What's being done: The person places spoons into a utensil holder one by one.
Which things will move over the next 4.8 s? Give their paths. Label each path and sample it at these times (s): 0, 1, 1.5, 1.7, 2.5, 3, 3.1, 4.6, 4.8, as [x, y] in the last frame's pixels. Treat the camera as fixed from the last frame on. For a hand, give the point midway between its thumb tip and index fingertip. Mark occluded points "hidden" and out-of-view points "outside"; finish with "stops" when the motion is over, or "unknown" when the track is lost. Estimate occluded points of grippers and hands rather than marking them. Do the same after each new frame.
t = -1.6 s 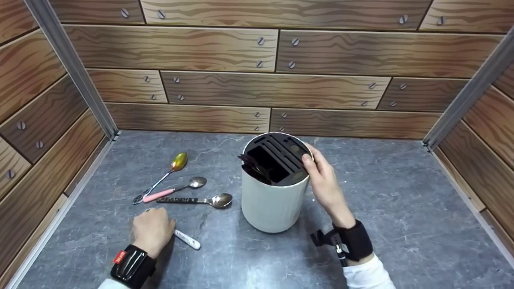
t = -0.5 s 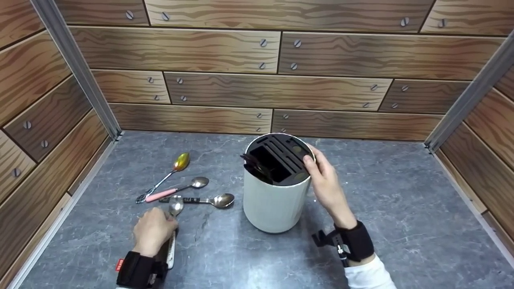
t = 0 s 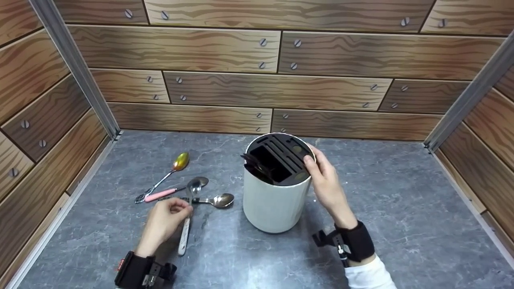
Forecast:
steel spoon with white patterned handle: [189, 217] [209, 168] [210, 170] [211, 171] [218, 151] [242, 120] [246, 118] [272, 150] [273, 153]
left hand: [200, 210] [218, 166] [219, 166] [220, 167] [232, 146] [256, 117] [260, 115] [279, 155] [277, 159]

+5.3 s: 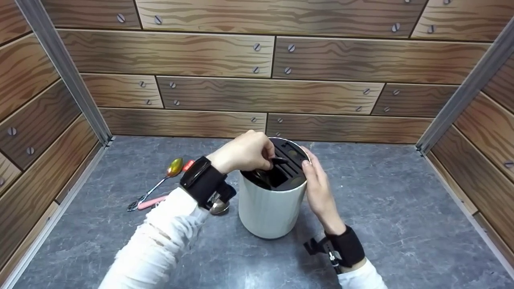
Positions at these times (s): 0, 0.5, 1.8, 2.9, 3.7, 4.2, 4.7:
steel spoon with black patterned handle: [214, 208] [214, 208] [214, 208] [214, 208] [214, 208] [195, 205] [196, 206]
left hand: [275, 169] [278, 171] [275, 160] [225, 196] [220, 204] [218, 210] [211, 214]

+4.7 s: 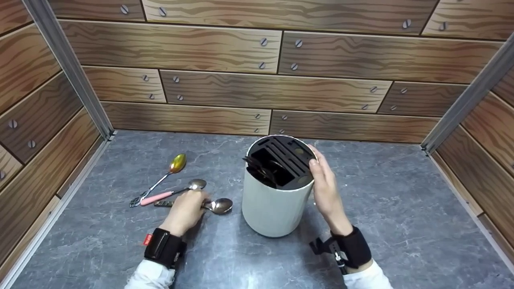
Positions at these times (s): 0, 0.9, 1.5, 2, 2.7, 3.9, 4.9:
steel spoon with black patterned handle: [202, 205] [205, 195] [202, 183] [203, 180] [210, 157] [269, 134] [275, 141]
left hand: [215, 212] [217, 202] [212, 181] [213, 178] [220, 152] [286, 124] [289, 140]

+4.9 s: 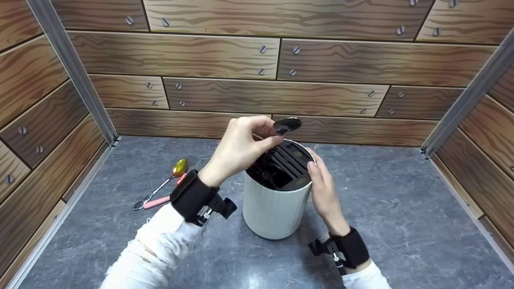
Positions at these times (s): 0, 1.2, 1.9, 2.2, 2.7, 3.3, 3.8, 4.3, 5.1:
steel spoon with black patterned handle: [272, 143] [266, 154] [271, 159] stops
left hand: [287, 143] [278, 161] [279, 166] [278, 168] [280, 166] [270, 160] [243, 159] [214, 174] [200, 193]

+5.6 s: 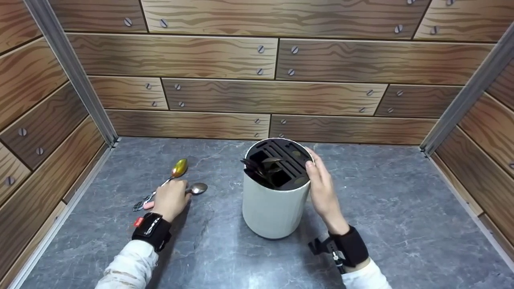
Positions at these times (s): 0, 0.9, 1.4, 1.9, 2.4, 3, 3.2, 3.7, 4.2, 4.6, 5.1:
steel spoon with pink handle: [180, 195] [181, 199] [182, 197] [189, 180] [200, 183] [210, 178] [212, 175] [218, 161] [222, 145] [237, 132] [256, 133]
left hand: [197, 197] [198, 199] [197, 198] [204, 184] [214, 178] [220, 174] [221, 171] [225, 155] [230, 138] [247, 126] [266, 127]

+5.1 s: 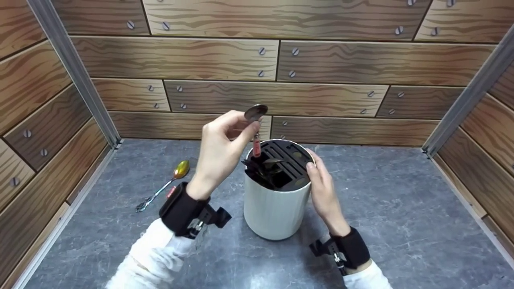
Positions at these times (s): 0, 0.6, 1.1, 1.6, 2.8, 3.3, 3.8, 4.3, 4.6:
steel spoon with pink handle: [256, 133] [265, 140] [266, 148] [265, 152] [270, 154] [271, 154] [282, 158] stops
left hand: [267, 128] [277, 136] [280, 145] [279, 156] [278, 159] [277, 158] [271, 153] [244, 154] [225, 164]

